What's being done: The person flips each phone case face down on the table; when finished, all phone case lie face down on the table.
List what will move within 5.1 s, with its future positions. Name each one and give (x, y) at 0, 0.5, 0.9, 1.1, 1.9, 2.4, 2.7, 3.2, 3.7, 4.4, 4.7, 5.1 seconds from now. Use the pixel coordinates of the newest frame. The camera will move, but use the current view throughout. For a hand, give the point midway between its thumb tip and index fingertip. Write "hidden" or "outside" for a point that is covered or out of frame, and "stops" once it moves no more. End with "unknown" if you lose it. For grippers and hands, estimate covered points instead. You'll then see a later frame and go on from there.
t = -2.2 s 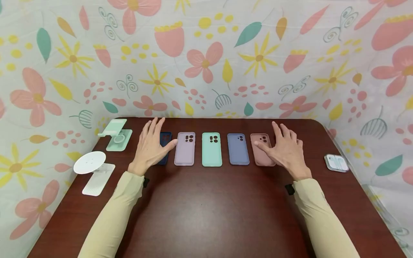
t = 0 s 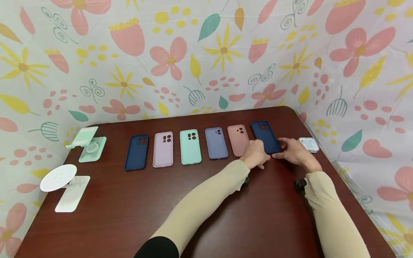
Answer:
left hand: (273, 157) (272, 158) (273, 158) (276, 157) (283, 148) (279, 144) (275, 139) (272, 139) (273, 142) (278, 153) stops

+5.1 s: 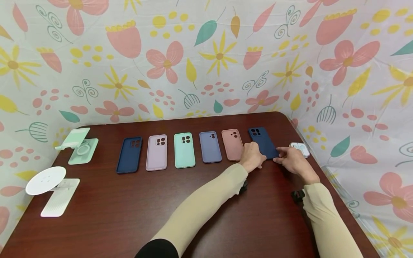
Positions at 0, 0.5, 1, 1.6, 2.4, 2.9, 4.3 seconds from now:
pink phone case: (233, 145) (233, 145) (233, 145) (233, 145) (235, 145) (237, 145) (240, 140)
left hand: (270, 158) (265, 159) (248, 157) (241, 159) (241, 159) (246, 156) (253, 153)
right hand: (282, 154) (279, 149) (261, 149) (250, 152) (249, 155) (251, 154) (252, 148)

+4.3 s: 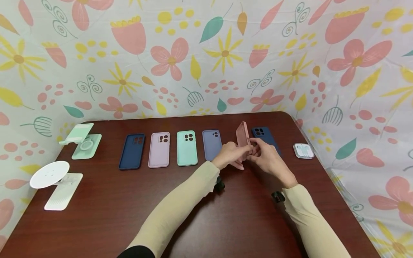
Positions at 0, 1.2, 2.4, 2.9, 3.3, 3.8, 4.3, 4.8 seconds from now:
left hand: (257, 153) (248, 143) (243, 148) (246, 159) (245, 160) (246, 160) (240, 152) (221, 152)
right hand: (255, 148) (248, 155) (253, 155) (256, 155) (257, 154) (258, 154) (247, 151) (233, 153)

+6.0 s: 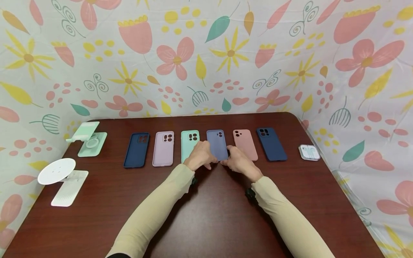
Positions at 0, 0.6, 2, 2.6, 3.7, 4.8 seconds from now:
left hand: (221, 160) (224, 153) (233, 151) (224, 145) (219, 148) (221, 160)

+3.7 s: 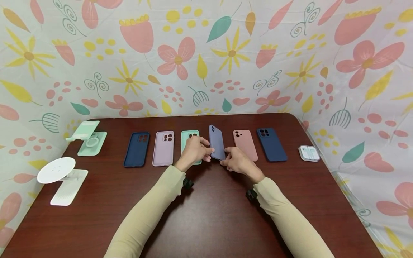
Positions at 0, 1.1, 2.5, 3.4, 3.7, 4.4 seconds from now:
left hand: (219, 148) (221, 160) (213, 151) (191, 154) stops
right hand: (229, 156) (233, 154) (225, 151) (206, 156) (205, 157) (203, 161)

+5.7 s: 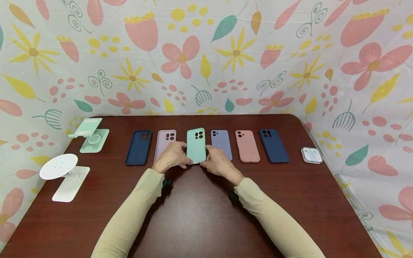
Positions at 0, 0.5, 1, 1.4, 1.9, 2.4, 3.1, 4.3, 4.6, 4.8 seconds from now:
left hand: (197, 153) (202, 149) (206, 149) (207, 149) (203, 147) (198, 145) (194, 147) (194, 153) (194, 155) (193, 158)
right hand: (209, 155) (210, 151) (209, 149) (209, 149) (204, 151) (200, 155) (203, 157) (207, 159) stops

